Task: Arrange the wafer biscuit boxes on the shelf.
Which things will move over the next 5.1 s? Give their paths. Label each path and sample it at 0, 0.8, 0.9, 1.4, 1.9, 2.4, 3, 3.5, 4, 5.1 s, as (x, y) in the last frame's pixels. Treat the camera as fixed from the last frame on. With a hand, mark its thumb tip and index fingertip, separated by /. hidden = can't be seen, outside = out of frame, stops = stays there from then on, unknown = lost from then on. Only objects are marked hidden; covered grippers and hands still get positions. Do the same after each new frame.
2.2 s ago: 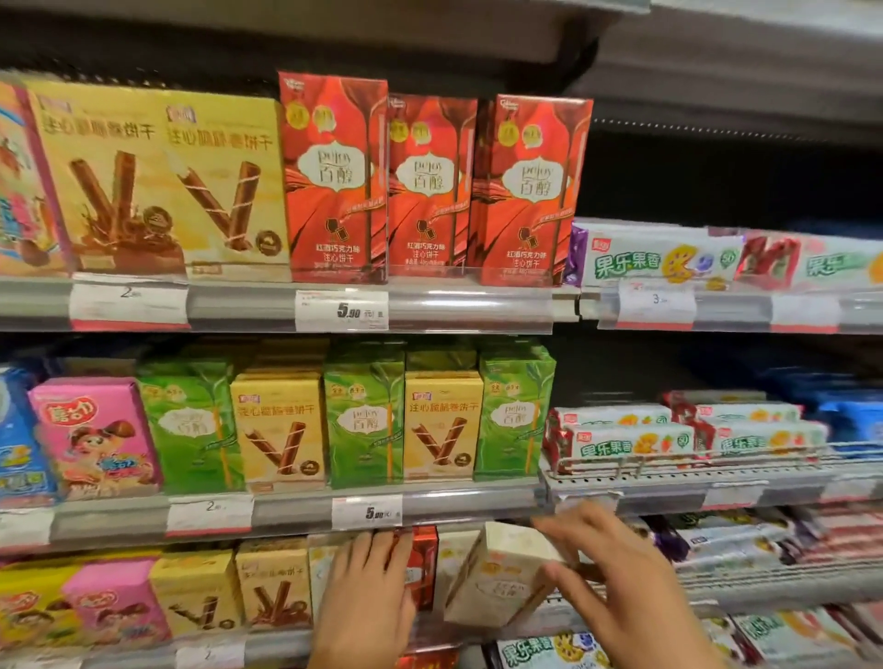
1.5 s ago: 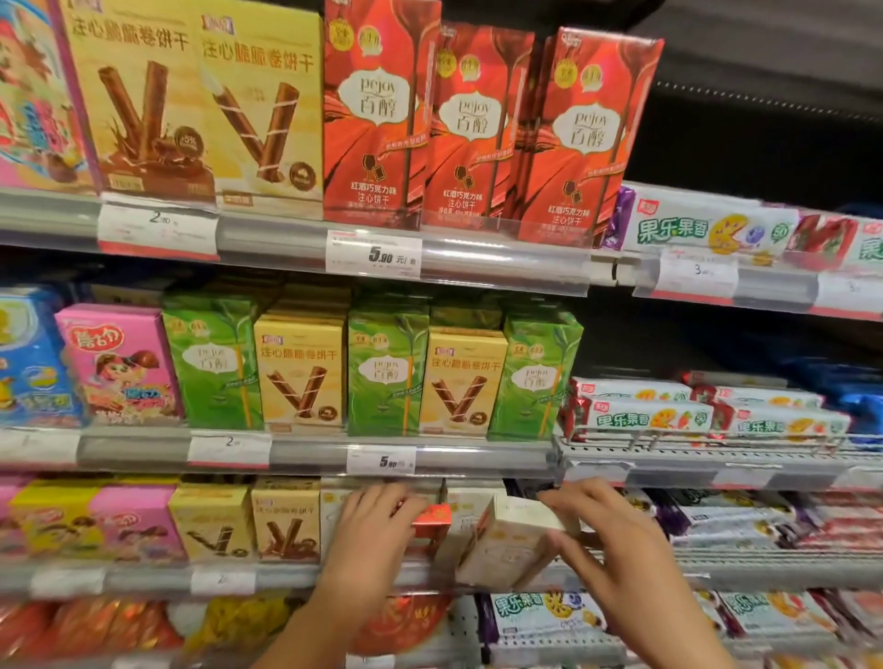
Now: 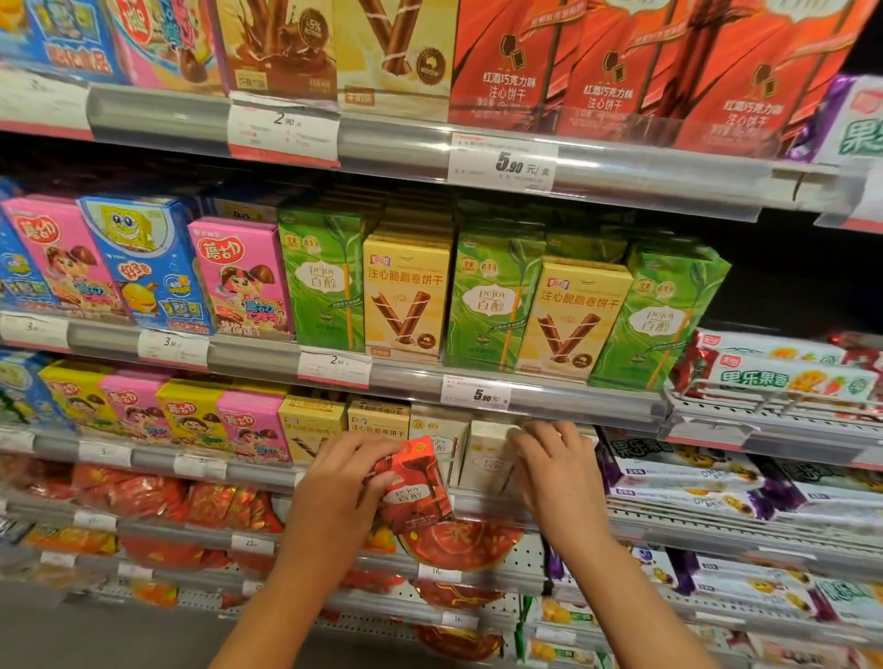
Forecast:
red Pejoy biscuit box: (411, 486) (526, 529) (536, 528) (555, 515) (581, 478) (774, 153) outside outside stops
left hand: (387, 476)/(397, 447) (447, 458)/(445, 421) (434, 456)/(436, 420) (424, 443)/(435, 421) (445, 454)/(449, 433) (525, 275)/(523, 206) (523, 267)/(513, 175) (530, 255)/(514, 174) (529, 255)/(517, 172) (327, 270)/(309, 218)
right hand: (522, 467)/(518, 439) (546, 513)/(555, 483) (560, 517)/(571, 489) (582, 513)/(596, 489) (616, 480)/(631, 451) outside outside outside outside (593, 335)/(599, 279)

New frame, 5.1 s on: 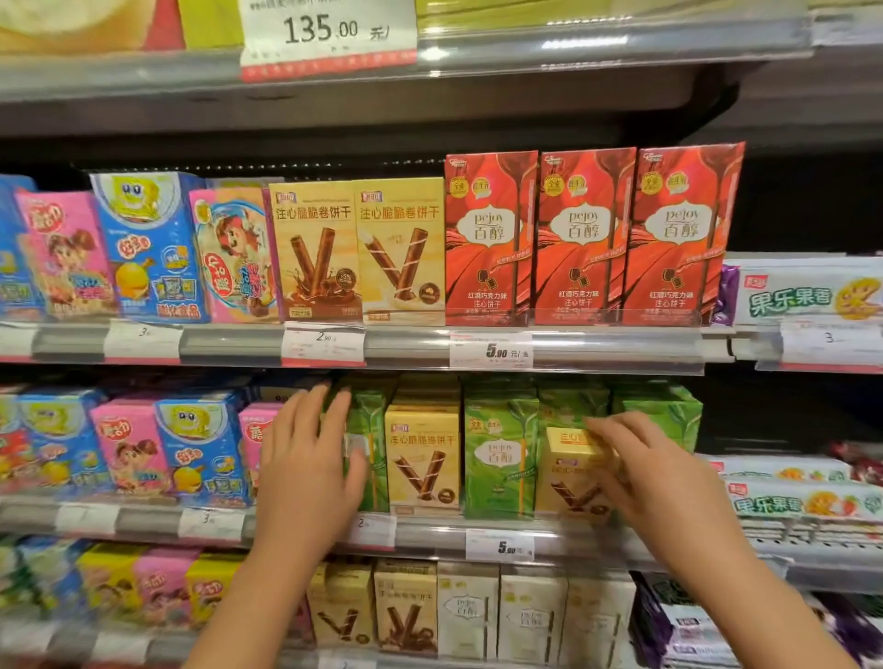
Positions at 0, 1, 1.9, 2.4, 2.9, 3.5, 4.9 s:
green Pejoy biscuit box: (359, 450) (272, 543) (238, 585) (291, 584) (478, 585) (587, 473) (572, 457)
yellow wafer roll box: (575, 476) (422, 485) (338, 464) (347, 453) stops
left hand: (356, 444)/(339, 400) (223, 527)/(238, 480) (198, 568)/(210, 527) (265, 564)/(278, 518) (443, 540)/(441, 496) (474, 585)/(453, 543) (473, 589)/(451, 536)
right hand: (597, 480)/(590, 427) (443, 481)/(444, 434) (334, 452)/(344, 424) (332, 468)/(342, 430) (497, 563)/(490, 517) (626, 467)/(624, 426) (596, 443)/(603, 386)

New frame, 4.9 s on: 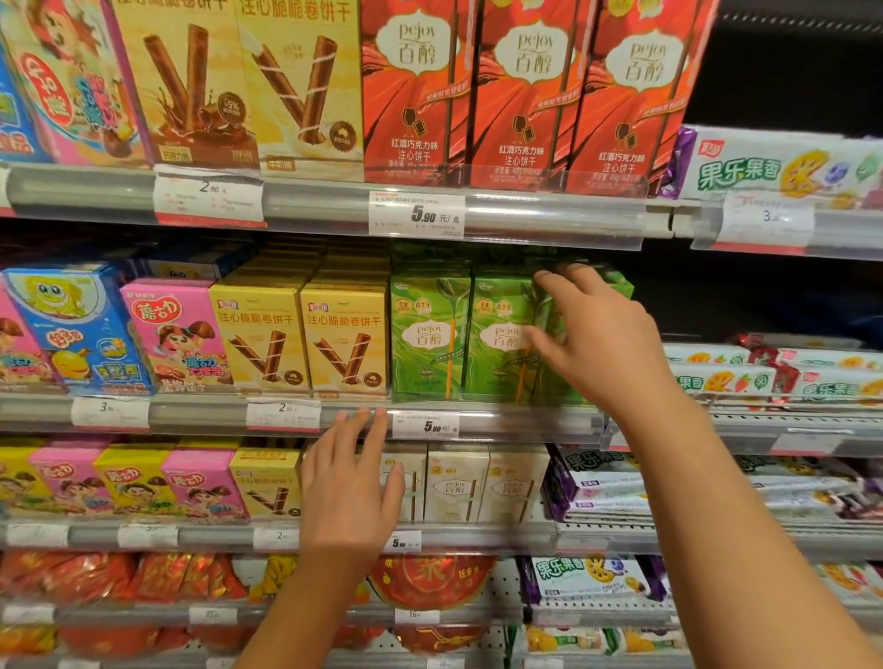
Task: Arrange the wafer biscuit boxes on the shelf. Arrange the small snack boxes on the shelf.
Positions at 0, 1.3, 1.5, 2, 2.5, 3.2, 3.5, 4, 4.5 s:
yellow milk wafer roll box: (268, 484) (268, 484) (268, 484) (268, 484) (255, 489) (218, 497) (180, 434) (99, 322) outside
left hand: (397, 462)/(378, 417) (187, 496)/(164, 445) (113, 483)/(93, 431) (108, 485)/(86, 421) (107, 493)/(87, 423) (90, 437)/(115, 398) (148, 368)/(148, 303) (32, 235)/(13, 175) outside
right hand: (526, 324)/(539, 266) (453, 499)/(466, 427) (433, 493)/(464, 428) (288, 514)/(295, 479) (269, 489)/(267, 460) (223, 441)/(234, 420) (167, 344)/(219, 321) outside outside

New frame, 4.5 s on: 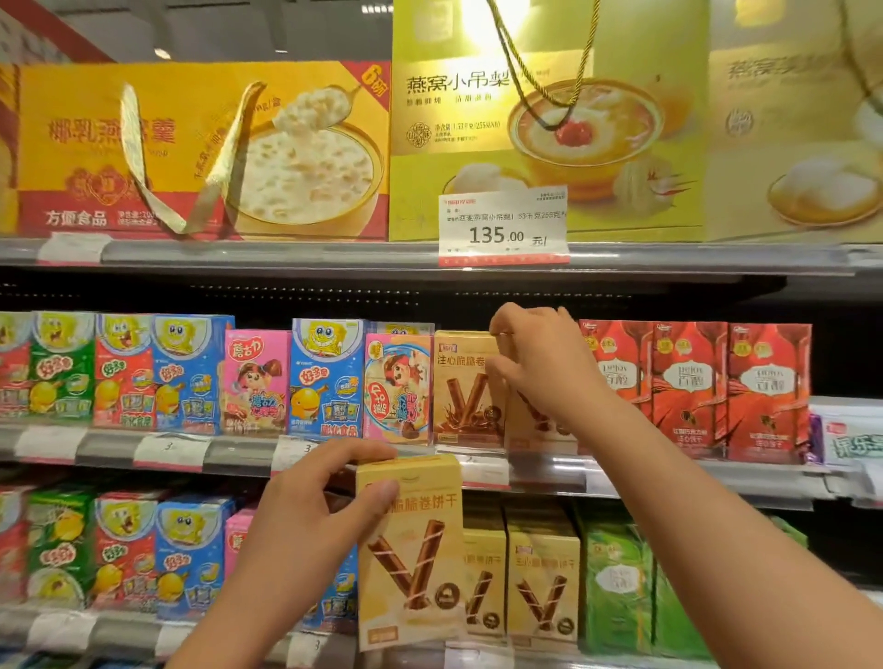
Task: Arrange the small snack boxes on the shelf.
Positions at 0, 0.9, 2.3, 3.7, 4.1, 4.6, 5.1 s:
yellow milk wafer roll box: (411, 552) (458, 354) (469, 389) stops
chocolate wafer roll box: (468, 389) (584, 474) (585, 511) (616, 516) (610, 534) outside outside
left hand: (392, 487)/(394, 457) (450, 304)/(452, 278) (463, 342)/(463, 321) (538, 332)/(545, 330) (542, 341)/(545, 317) outside outside/(316, 656)
right hand: (483, 360)/(491, 331) (617, 429)/(614, 400) (613, 468)/(613, 441) (644, 474)/(643, 447) (647, 498)/(645, 466) outside outside

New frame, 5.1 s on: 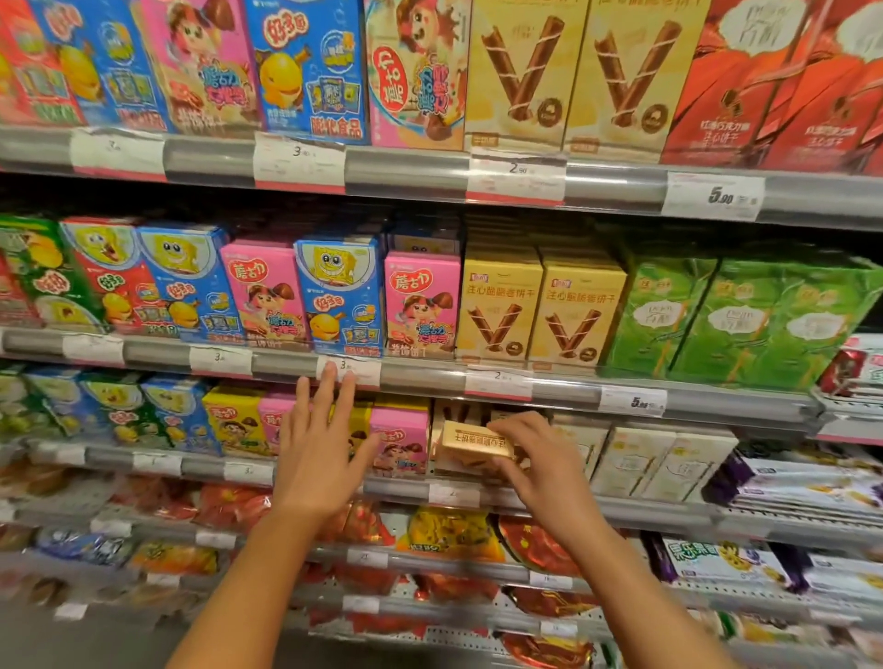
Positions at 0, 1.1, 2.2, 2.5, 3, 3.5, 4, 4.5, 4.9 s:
chocolate wafer roll box: (473, 447) (457, 449) stops
pink chocolate mushroom snack box: (422, 305) (422, 305) (422, 305) (422, 305) (422, 305) (422, 305) (416, 303) (405, 345) (331, 341)
left hand: (376, 430)/(344, 372) (368, 427)/(346, 376) (341, 424)/(318, 370) (266, 407)/(242, 361) (242, 415)/(235, 369) (242, 420)/(234, 368) (245, 408)/(231, 359) (179, 300)/(168, 247) (181, 284)/(176, 242)
right hand: (495, 463)/(485, 427) (476, 441)/(473, 425) (490, 474)/(483, 408) (469, 461)/(477, 397) (430, 379)/(444, 336) (407, 304)/(425, 251) (411, 301)/(415, 258) (399, 342)/(404, 297) (316, 332)/(322, 281)

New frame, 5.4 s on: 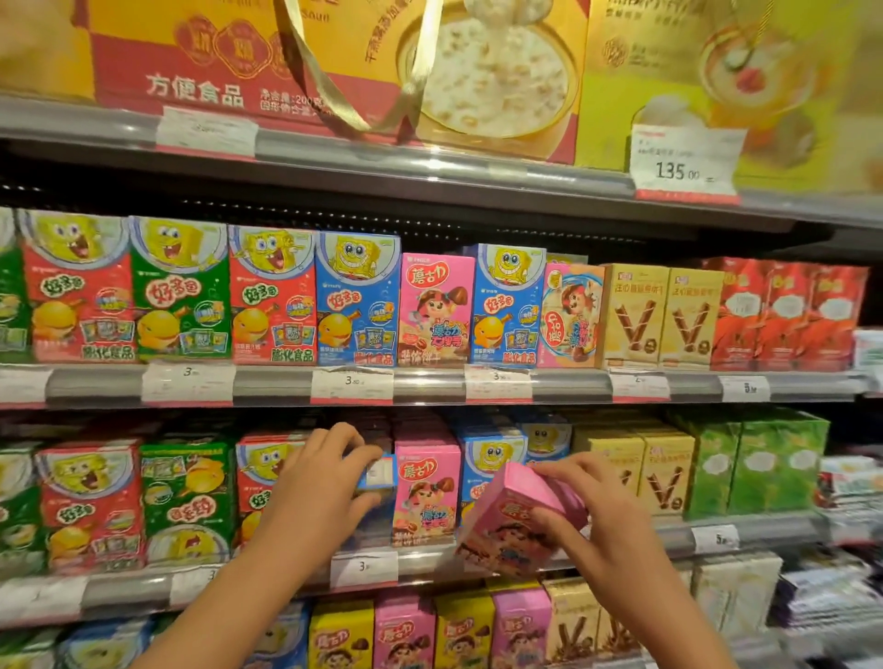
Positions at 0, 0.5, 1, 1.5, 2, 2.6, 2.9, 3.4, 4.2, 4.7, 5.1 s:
pink chocolate mushroom snack box: (520, 521) (457, 495) (365, 493) (355, 491) stops
blue SpongeBob snack box: (370, 483) (329, 513) (242, 602) (233, 583) (387, 561) (574, 494) (564, 484) (560, 471) stops
left hand: (384, 497)/(382, 448) (326, 489)/(317, 440) (239, 558)/(229, 502) (242, 537)/(236, 484) (401, 519)/(401, 453) (510, 459)/(497, 427) (517, 470)/(500, 432) (504, 463)/(498, 427) (490, 477)/(499, 444) outside/(347, 637) (341, 659)/(341, 623)
right hand: (537, 508)/(530, 473) (472, 483)/(468, 447) (367, 482)/(363, 444) (365, 477)/(365, 460) (399, 553)/(406, 468) (593, 489)/(599, 441) (582, 475)/(584, 432) (577, 464)/(578, 421) (551, 620)/(551, 587) outside/(534, 629) (541, 655)/(545, 617)

